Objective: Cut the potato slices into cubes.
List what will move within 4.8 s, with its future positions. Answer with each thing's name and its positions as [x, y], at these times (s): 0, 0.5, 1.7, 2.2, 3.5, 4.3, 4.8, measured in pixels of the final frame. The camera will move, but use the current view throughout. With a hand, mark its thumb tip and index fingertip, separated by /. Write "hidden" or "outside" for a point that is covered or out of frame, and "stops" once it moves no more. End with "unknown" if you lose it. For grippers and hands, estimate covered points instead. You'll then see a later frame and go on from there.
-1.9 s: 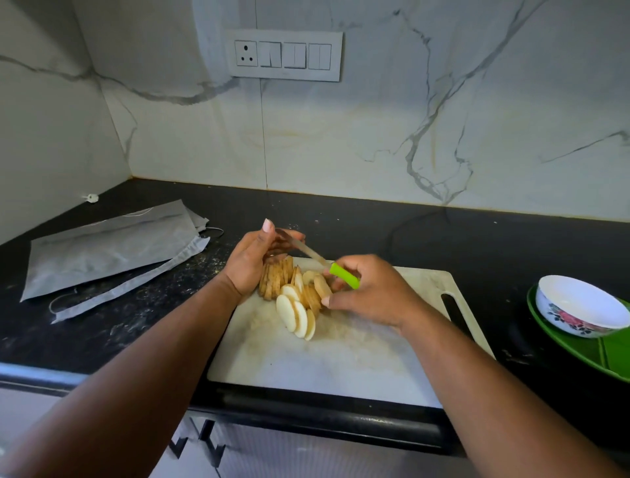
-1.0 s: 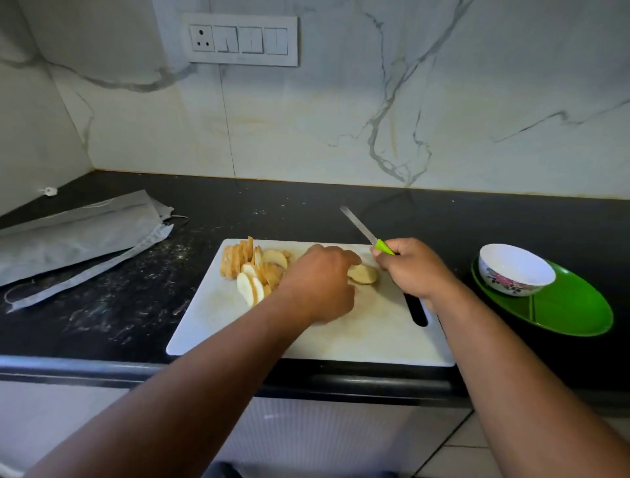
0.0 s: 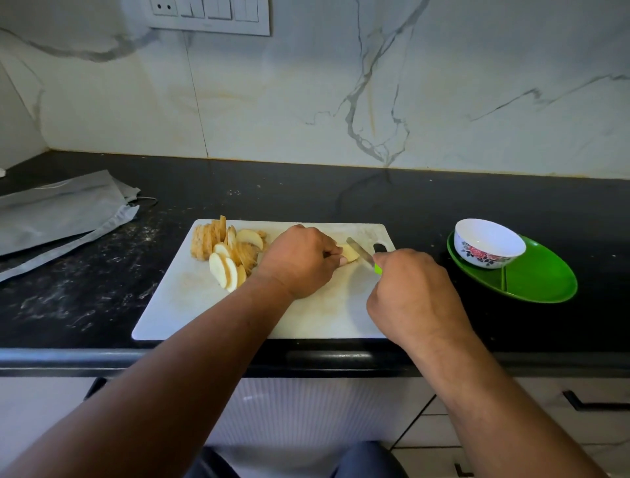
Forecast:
green-handled knife: [371, 262] [362, 261] [367, 279] [349, 257] [361, 267] [356, 286] [335, 252]
left hand: [345, 252]/[339, 244] [343, 252]/[334, 257] [345, 253]/[336, 252] [337, 250]/[335, 251] [333, 249]/[333, 253] [330, 249]/[330, 247] [322, 246]/[333, 248]
right hand: [388, 278]/[374, 255] [378, 283]/[369, 270] [376, 304]/[370, 283] [366, 282]/[354, 266] [370, 281]/[363, 267] [363, 301]/[356, 278] [348, 266]/[336, 258]

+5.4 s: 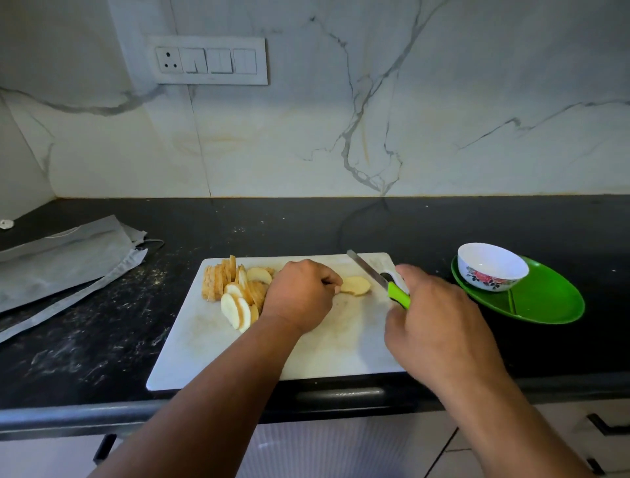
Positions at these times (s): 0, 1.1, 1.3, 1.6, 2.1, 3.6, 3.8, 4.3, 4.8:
green-handled knife: [386, 285] [352, 259] [351, 261] [352, 261] [387, 274] [361, 280] [364, 289] [359, 273] [374, 309]
left hand: [332, 281]/[341, 280] [341, 283]/[331, 279] [342, 284]/[334, 278] [341, 285]/[339, 262] [354, 279]/[345, 263] [346, 281]/[345, 288] [347, 279]/[343, 288] [347, 279]/[345, 285] [347, 278]/[339, 288]
right hand: [395, 305]/[392, 274] [351, 286]/[350, 274] [352, 286]/[350, 276] [355, 286]/[342, 271] [402, 292]/[380, 265] [375, 306]/[364, 280] [372, 321]/[365, 281] [374, 294]/[363, 272] [385, 344]/[371, 295]

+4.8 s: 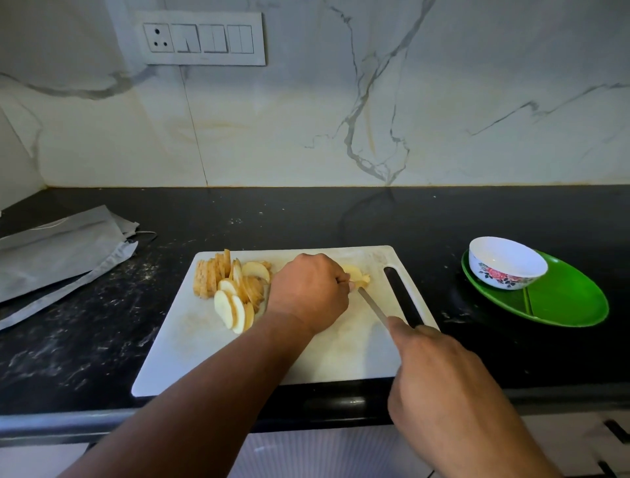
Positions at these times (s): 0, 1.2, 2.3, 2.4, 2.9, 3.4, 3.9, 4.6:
green-handled knife: [378, 311] [352, 281] [351, 280] [348, 279] [354, 299] [382, 324] [382, 302] [369, 287]
left hand: [349, 275]/[340, 285] [335, 266]/[340, 270] [331, 273]/[343, 261] [332, 272]/[341, 259] [333, 275]/[343, 274] [338, 259]/[338, 247] [343, 268]/[355, 268] [360, 254]/[353, 282]
right hand: [390, 351]/[374, 296] [364, 313]/[357, 267] [360, 311]/[355, 268] [356, 309]/[349, 272] [361, 340]/[355, 288] [396, 345]/[387, 287] [397, 321]/[384, 275] [380, 307]/[362, 273]

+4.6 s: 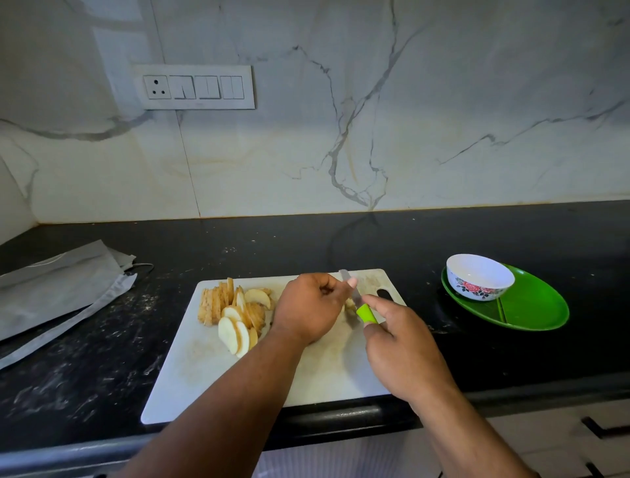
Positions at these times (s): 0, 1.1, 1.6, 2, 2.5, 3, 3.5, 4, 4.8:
green-handled knife: [359, 305] [300, 295] [294, 298] [290, 306] [279, 324] [322, 324] [358, 333] [356, 323] [364, 351]
potato slice: [228, 335] [228, 335] [229, 335] [231, 332] [220, 332] [300, 312] [314, 323] [327, 312] [332, 312]
left hand: [349, 275]/[345, 301] [209, 304]/[214, 299] [231, 349]/[225, 314] [233, 347]/[232, 307] [230, 341]/[210, 338] [297, 302]/[296, 294] [327, 330]/[313, 300] [324, 310]/[321, 298] [331, 305]/[314, 311]
right hand: [370, 322]/[352, 292] [303, 319]/[299, 285] [295, 320]/[291, 293] [294, 324]/[290, 295] [286, 344]/[282, 330] [323, 337]/[318, 320] [367, 344]/[358, 299] [365, 334]/[353, 295] [370, 373]/[361, 319]

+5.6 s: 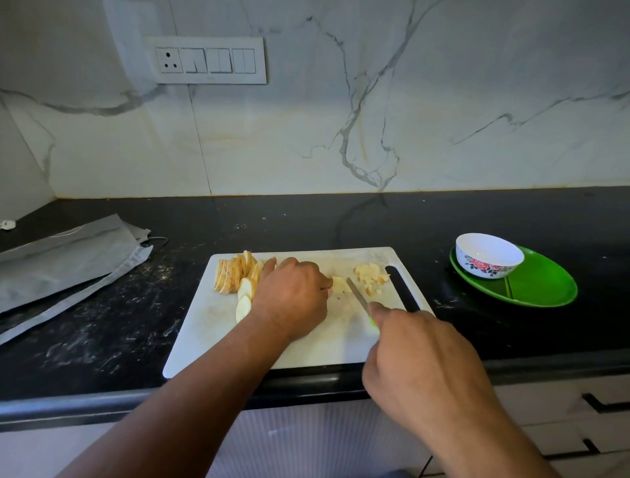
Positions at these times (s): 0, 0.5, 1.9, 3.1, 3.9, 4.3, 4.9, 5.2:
green-handled knife: [365, 306] [364, 318] [337, 289] [334, 283] [331, 291] [338, 292] [327, 285] [333, 297]
left hand: [327, 283]/[331, 277] [326, 283]/[333, 275] [323, 287]/[329, 279] [318, 287]/[327, 287] [324, 301]/[324, 290] [325, 303]/[325, 287] [327, 306]/[326, 290] [321, 300]/[324, 283]
right hand: [368, 326]/[363, 283] [368, 339]/[361, 294] [340, 317]/[336, 279] [337, 310]/[335, 281] [335, 323]/[332, 281] [341, 324]/[343, 270] [327, 307]/[328, 274] [339, 331]/[337, 283]

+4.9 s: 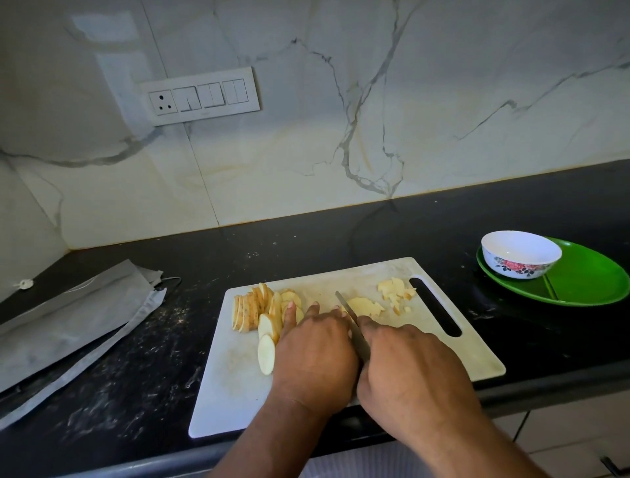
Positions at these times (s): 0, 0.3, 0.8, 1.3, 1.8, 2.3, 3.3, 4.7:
green-handled knife: [351, 313] [360, 326] [411, 282] [410, 285] [398, 289] [394, 305] [403, 323] [401, 348]
left hand: [353, 333]/[349, 314] [346, 328]/[346, 307] [328, 295]/[349, 284] [353, 320]/[374, 300] [376, 309]/[353, 293] [349, 314]/[341, 293] [371, 302]/[360, 300] [361, 300]/[356, 295]
right hand: [355, 339]/[350, 301] [372, 365]/[362, 310] [422, 304]/[410, 258] [418, 311]/[410, 266] [409, 305]/[397, 268] [407, 318]/[389, 282] [409, 338]/[402, 289] [410, 368]/[394, 310]

